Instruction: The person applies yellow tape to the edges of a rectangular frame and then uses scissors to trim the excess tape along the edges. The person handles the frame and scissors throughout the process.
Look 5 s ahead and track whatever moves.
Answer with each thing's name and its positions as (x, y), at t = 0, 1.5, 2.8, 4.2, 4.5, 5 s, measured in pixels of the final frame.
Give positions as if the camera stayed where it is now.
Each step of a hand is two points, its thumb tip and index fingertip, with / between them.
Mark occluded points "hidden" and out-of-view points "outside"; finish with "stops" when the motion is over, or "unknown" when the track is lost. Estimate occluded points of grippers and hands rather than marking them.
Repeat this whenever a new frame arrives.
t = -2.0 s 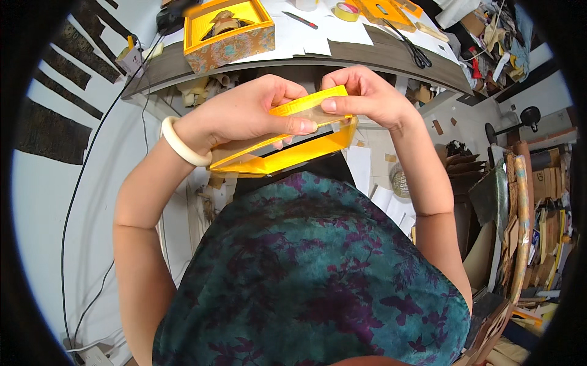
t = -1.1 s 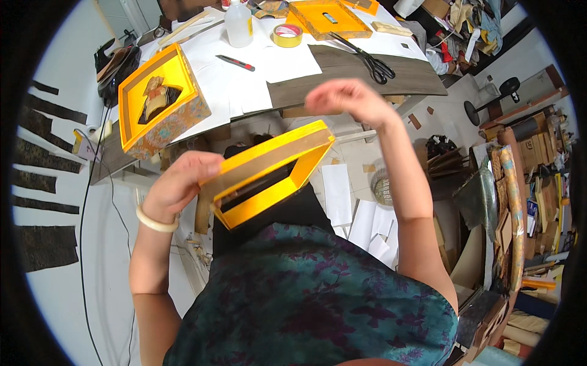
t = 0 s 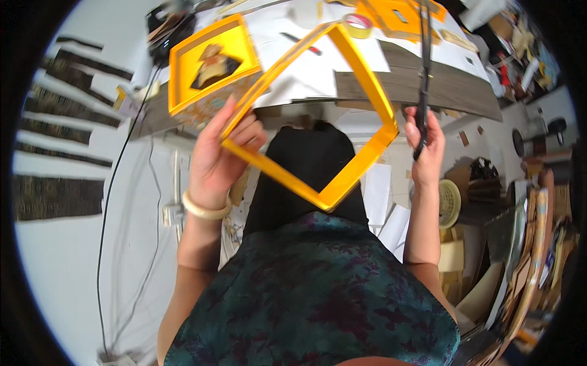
yellow rectangular frame: (310, 117) (242, 163) (224, 178) (336, 112) (299, 93) (286, 92)
large black-handled scissors: (425, 82) (389, 185) (383, 194) (471, 194) (451, 209) (441, 190)
left hand: (229, 98)/(234, 113) (263, 86)/(249, 52) (271, 106)/(247, 68) (378, 172)/(381, 119) (357, 150)/(348, 102) (347, 152)/(338, 104)
right hand: (404, 126)/(409, 112) (438, 258)/(403, 216) (424, 259)/(401, 229) (450, 241)/(471, 226) (447, 251)/(469, 236) (445, 237)/(464, 217)

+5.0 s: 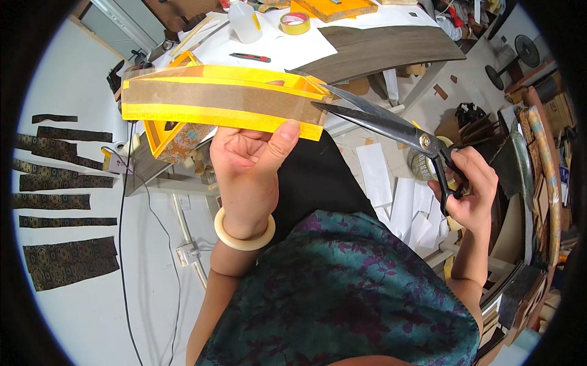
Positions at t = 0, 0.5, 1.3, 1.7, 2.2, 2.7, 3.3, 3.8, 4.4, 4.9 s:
yellow rectangular frame: (225, 98) (235, 98) (238, 99) (246, 101) (253, 102) (254, 101) (253, 103) (252, 104) (236, 107) (232, 110)
large black-handled scissors: (415, 137) (407, 134) (407, 132) (405, 130) (405, 130) (406, 130) (408, 132) (408, 131) (412, 138) (431, 122)
left hand: (293, 128)/(273, 92) (300, 133)/(281, 94) (301, 134)/(281, 96) (310, 140)/(294, 102) (319, 145)/(304, 104) (319, 148)/(303, 106) (321, 149)/(306, 106) (319, 151)/(305, 107) (321, 150)/(312, 124) (317, 148)/(301, 115)
right hand: (438, 181)/(449, 154) (435, 175)/(448, 145) (440, 171)/(448, 144) (436, 171)/(447, 143) (437, 170)/(447, 142) (439, 168)/(449, 143) (441, 171)/(453, 143) (442, 173)/(451, 144) (446, 177)/(460, 141) (442, 179)/(472, 128)

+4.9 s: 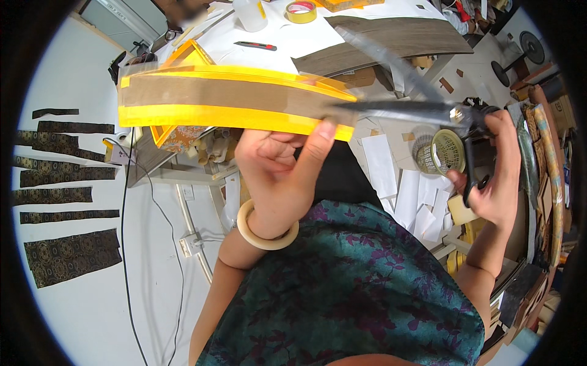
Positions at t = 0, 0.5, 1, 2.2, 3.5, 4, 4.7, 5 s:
yellow rectangular frame: (238, 96) (236, 92) (274, 21) (260, 37) (264, 38) (264, 38) (264, 38) (261, 24)
large black-handled scissors: (442, 112) (420, 96) (452, 78) (399, 80) (391, 95) (452, 101) (431, 98) (423, 77)
left hand: (329, 134)/(313, 100) (307, 126)/(288, 85) (326, 16)/(325, 4) (275, 11)/(278, 19) (262, 104)/(262, 110) (343, 68)/(342, 79) (253, 51)/(258, 50) (253, 4)/(255, 2)
right hand: (453, 170)/(484, 120) (436, 149)/(456, 111) (443, 126)/(464, 104) (420, 122)/(438, 91) (407, 132)/(421, 110) (446, 138)/(466, 124) (425, 134)/(437, 121) (426, 123)/(438, 100)

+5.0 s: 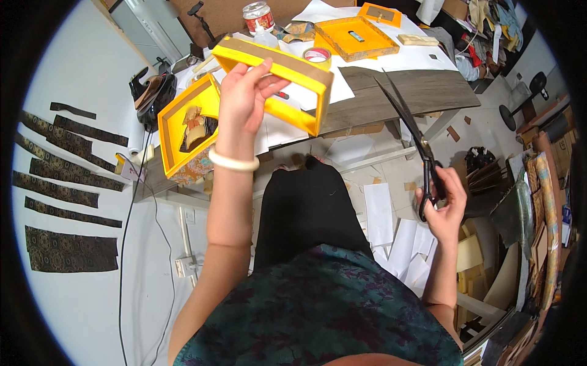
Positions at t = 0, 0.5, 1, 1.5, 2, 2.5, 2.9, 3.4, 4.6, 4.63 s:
yellow rectangular frame: (273, 82) (273, 91) (282, 102) (288, 103) (289, 106) (290, 110) (291, 108) (294, 109) (301, 116) (301, 116)
large black-handled scissors: (422, 145) (412, 153) (405, 158) (407, 156) (409, 155) (412, 154) (415, 159) (409, 155) (413, 150) (413, 150)
left hand: (267, 61)/(270, 57) (277, 105)/(275, 82) (281, 116)/(276, 85) (283, 116)/(280, 88) (281, 117)/(278, 88) (281, 119)/(279, 91) (287, 121)/(284, 95) (294, 126)/(291, 97) (305, 135)/(301, 107) (305, 136)/(301, 107)
right hand: (419, 191)/(434, 168) (432, 207)/(449, 173) (428, 212)/(443, 177) (428, 210)/(445, 177) (431, 210)/(447, 179) (437, 208)/(450, 178) (440, 211)/(455, 180) (432, 211)/(447, 176) (436, 209)/(449, 178) (436, 209)/(449, 177)

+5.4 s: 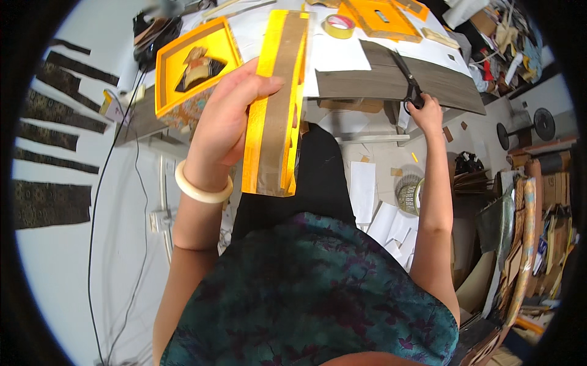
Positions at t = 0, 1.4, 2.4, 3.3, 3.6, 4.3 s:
yellow rectangular frame: (278, 105) (313, 157) (319, 162) (311, 157) (318, 149) (321, 152)
left hand: (272, 78)/(296, 64) (328, 138)/(346, 128) (335, 141)/(349, 141) (304, 121)/(315, 103) (300, 108)/(312, 93) (312, 128)/(315, 99)
right hand: (410, 102)/(421, 94) (352, 138)/(358, 138) (369, 157)/(367, 122) (412, 93)/(414, 85) (415, 92)/(422, 84) (349, 102)/(346, 95)

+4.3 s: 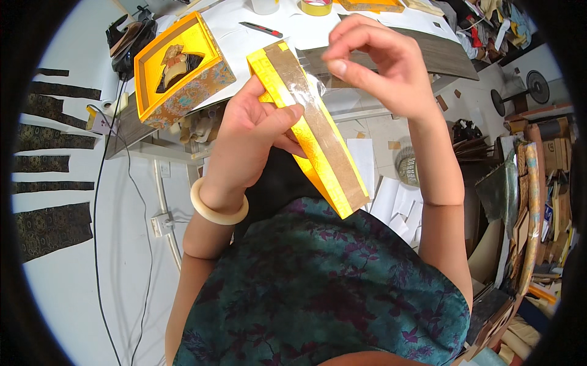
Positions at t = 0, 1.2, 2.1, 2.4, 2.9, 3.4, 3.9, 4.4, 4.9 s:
yellow rectangular frame: (309, 130) (299, 131) (283, 112) (278, 114) (288, 100) (286, 101) (309, 117) (294, 118) (288, 113)
large black-handled scissors: (396, 51) (396, 51) (402, 45) (421, 112) (401, 132) (467, 99) (380, 79) (413, 82) (392, 154)
left hand: (297, 106)/(298, 76) (286, 95)/(286, 82) (266, 81)/(249, 64) (260, 79)/(242, 62) (277, 66)/(256, 54) (269, 68)/(252, 58) (315, 95)/(295, 75) (291, 87)/(277, 71) (278, 75)/(258, 57)
right hand: (333, 74)/(329, 66) (394, 75)/(391, 68) (409, 76)/(420, 67) (433, 159)/(442, 134) (423, 185)/(437, 151) (453, 150)/(470, 124) (352, 115)/(362, 83) (401, 131)/(416, 101) (411, 201)/(421, 167)

